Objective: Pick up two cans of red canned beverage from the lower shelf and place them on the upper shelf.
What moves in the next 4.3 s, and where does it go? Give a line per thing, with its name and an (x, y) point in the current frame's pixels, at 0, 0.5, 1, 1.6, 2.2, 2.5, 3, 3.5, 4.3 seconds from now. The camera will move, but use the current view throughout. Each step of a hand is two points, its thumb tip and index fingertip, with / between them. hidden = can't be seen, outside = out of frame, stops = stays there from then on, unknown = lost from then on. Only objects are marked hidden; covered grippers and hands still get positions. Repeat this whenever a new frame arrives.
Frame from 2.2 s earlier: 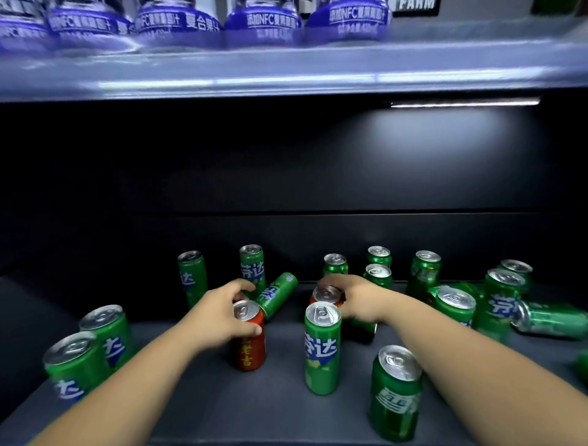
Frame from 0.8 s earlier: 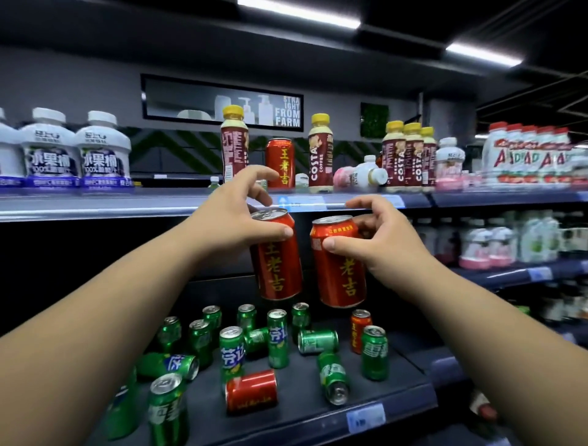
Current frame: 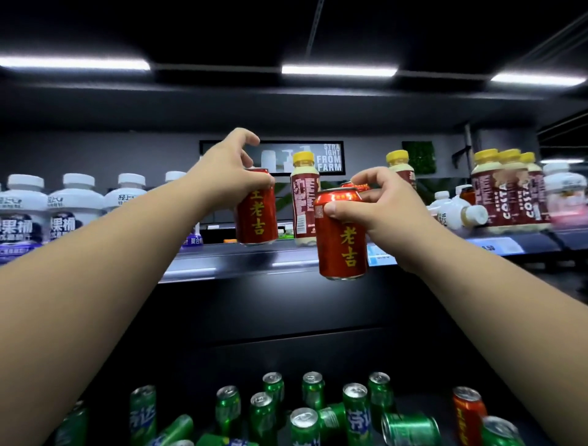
red Wanglaoji can: (255, 208) (244, 216) stops
red Wanglaoji can: (341, 234) (361, 230) (364, 219) (305, 206) (296, 211) stops
brown Costa coffee bottle with yellow cap: (305, 198) (305, 198) (310, 196) (261, 166) (334, 179) (434, 173) (500, 183) (449, 178) (416, 191)
brown Costa coffee bottle with yellow cap: (401, 175) (401, 175) (401, 175) (401, 175) (401, 175) (410, 182) (422, 191) (411, 188) (395, 191)
left hand: (276, 174)/(259, 138) (261, 186)/(252, 170) (333, 211)/(299, 163) (274, 186)/(251, 123) (345, 205)/(322, 143) (434, 193)/(402, 147) (425, 216)/(403, 172) (407, 216)/(393, 165) (410, 208)/(378, 172)
right hand: (324, 209)/(349, 182) (346, 206)/(367, 180) (356, 194)/(373, 175) (291, 185)/(314, 169) (342, 214)/(339, 186) (427, 223)/(432, 186) (489, 227)/(499, 186) (436, 214)/(449, 187) (417, 213)/(423, 206)

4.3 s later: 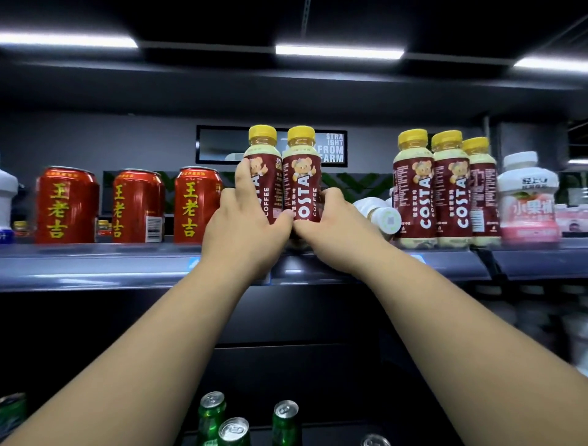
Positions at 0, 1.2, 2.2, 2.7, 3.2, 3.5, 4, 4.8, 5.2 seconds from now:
white and pink peach juice bottle: (375, 217) (375, 217) (387, 215) (385, 215) (386, 197) (378, 200) (380, 199) (386, 199) (449, 157)
white and pink peach juice bottle: (527, 199) (527, 199) (527, 198) (529, 199) (531, 199) (527, 199) (530, 198) (532, 197) (587, 160)
left hand: (285, 207)/(242, 155) (398, 227)/(394, 184) (404, 223)/(379, 196) (394, 214)/(364, 214) (388, 127)/(376, 152) (390, 214)/(359, 169) (390, 211)/(351, 155) (397, 210)/(359, 158) (457, 185)/(399, 112)
right hand: (288, 215)/(315, 205) (473, 234)/(490, 194) (519, 214)/(563, 170) (519, 214)/(561, 172) (521, 215)/(561, 173) (512, 219)/(558, 173) (515, 221)/(554, 184) (512, 224)/(551, 180) (568, 188)/outside

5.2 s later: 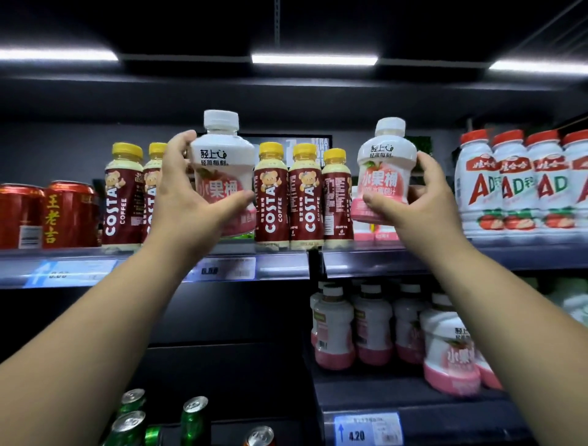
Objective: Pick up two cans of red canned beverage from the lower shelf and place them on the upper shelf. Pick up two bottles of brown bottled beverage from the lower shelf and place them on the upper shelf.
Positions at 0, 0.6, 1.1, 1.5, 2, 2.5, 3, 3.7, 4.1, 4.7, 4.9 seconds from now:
brown Costa coffee bottle with yellow cap: (154, 189) (154, 189) (154, 189) (154, 189) (154, 189) (154, 189) (154, 189) (209, 195) (234, 193) stops
brown Costa coffee bottle with yellow cap: (123, 196) (123, 196) (123, 196) (123, 196) (123, 196) (123, 196) (123, 197) (171, 195) (181, 197) (200, 197) (201, 198)
white and pink peach juice bottle: (222, 174) (340, 363) (326, 344) (328, 347) (345, 347) (344, 354) stops
white and pink peach juice bottle: (385, 172) (399, 343) (376, 341) (386, 346) (395, 346) stops
left hand: (254, 196)/(198, 134) (370, 404)/(326, 327) (360, 367)/(303, 313) (352, 382)/(310, 328) (372, 387)/(329, 327) (254, 336)/(253, 316) (125, 240)/(111, 198) (173, 231)/(155, 185) (191, 233)/(162, 184) (230, 223)/(187, 172) (290, 226)/(263, 161)
right hand: (365, 197)/(408, 153) (374, 389)/(419, 317) (363, 372)/(402, 321) (367, 380)/(409, 329) (380, 383)/(420, 333) (293, 330)/(312, 264) (148, 236)/(182, 193) (187, 228)/(222, 174) (207, 229)/(227, 187) (324, 219)/(350, 187) (323, 218)/(348, 192)

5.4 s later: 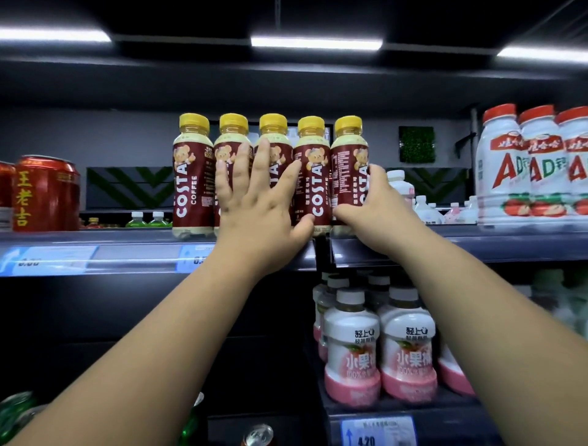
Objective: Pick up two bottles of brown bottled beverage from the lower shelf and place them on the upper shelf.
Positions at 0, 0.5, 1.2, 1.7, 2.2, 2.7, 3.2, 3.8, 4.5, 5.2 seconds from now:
red Wanglaoji can: (6, 197) (6, 197) (6, 197) (6, 197) (6, 197) (26, 195) (68, 194) (56, 194) stops
red Wanglaoji can: (46, 194) (46, 194) (46, 194) (46, 194) (46, 194) (63, 196) (104, 193) (101, 193) (99, 193) (94, 197)
left hand: (312, 211)/(295, 156) (312, 212)/(301, 161) (301, 216)/(285, 163) (135, 236)/(120, 184) outside (27, 215)/outside (59, 207)/(20, 140) (57, 212)/(9, 142) (35, 223)/outside outside
right hand: (333, 205)/(356, 172) (338, 209)/(371, 164) (326, 231)/(351, 174) (165, 241)/(184, 184) outside/(28, 155) (26, 210)/(72, 151) (72, 214)/(116, 151) (71, 213)/(112, 152) (65, 214)/(107, 149) (61, 213)/(99, 153)

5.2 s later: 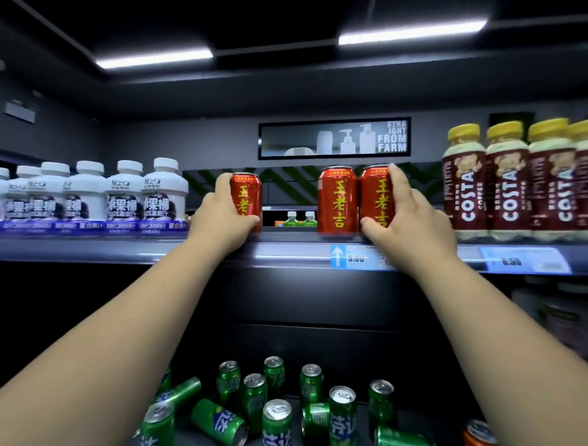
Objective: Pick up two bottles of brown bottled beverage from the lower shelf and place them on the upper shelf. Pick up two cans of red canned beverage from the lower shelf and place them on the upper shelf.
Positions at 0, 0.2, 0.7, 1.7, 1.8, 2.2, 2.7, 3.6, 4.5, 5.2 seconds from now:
red Wanglaoji can: (244, 202) (300, 199) stops
red Wanglaoji can: hidden hidden hidden outside outside outside outside outside (334, 378) (205, 191)
red Wanglaoji can: (480, 435) (480, 435) (480, 435) (480, 435) (480, 435) (480, 435) (480, 435) outside (407, 364) (258, 190)
left hand: (259, 217)/(230, 175) (313, 209)/(284, 164) (318, 217)/(285, 168) outside/(317, 397) outside/(308, 427) outside outside outside/(416, 419) (349, 360)/(339, 294) (208, 163)/(201, 141)
right hand: (364, 215)/(396, 162) (369, 213)/(401, 160) (374, 213)/(402, 159) outside/(355, 404) outside/(360, 424) outside outside outside/(475, 418) (414, 351)/(406, 293) (251, 160)/(249, 138)

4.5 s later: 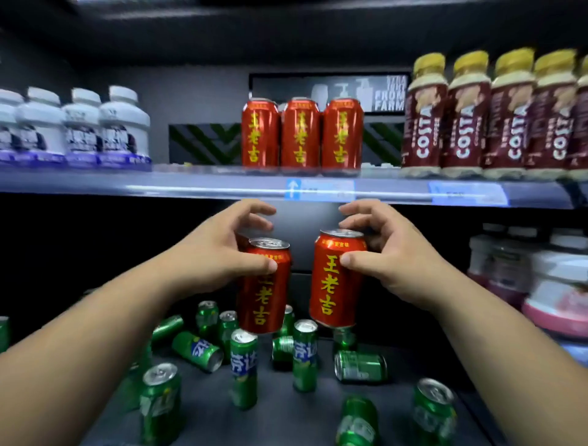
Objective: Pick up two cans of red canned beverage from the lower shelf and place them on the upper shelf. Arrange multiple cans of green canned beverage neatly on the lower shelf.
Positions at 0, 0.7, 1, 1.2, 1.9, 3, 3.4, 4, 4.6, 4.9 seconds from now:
red Wanglaoji can: (264, 286) (145, 116) (164, 120) (172, 132) (176, 133) (182, 133) stops
red Wanglaoji can: (336, 279) (194, 112) (194, 111) (195, 113) (214, 135) (221, 133) stops
left hand: (278, 270)/(279, 217) (151, 84)/(142, 59) (169, 90)/(162, 72) (176, 103)/(174, 89) (184, 129)/(171, 93) (229, 141)/(219, 88) (279, 141)/(264, 86) (283, 172)/(267, 120) (204, 408)/(204, 374) (141, 434)/(145, 414)
right hand: (339, 264)/(339, 215) (191, 78)/(188, 52) (182, 85)/(183, 74) (182, 89)/(189, 73) (201, 123)/(201, 108) (284, 147)/(302, 86) (313, 137)/(340, 83) (302, 164)/(326, 112) (224, 428)/(233, 387) (179, 445)/(193, 409)

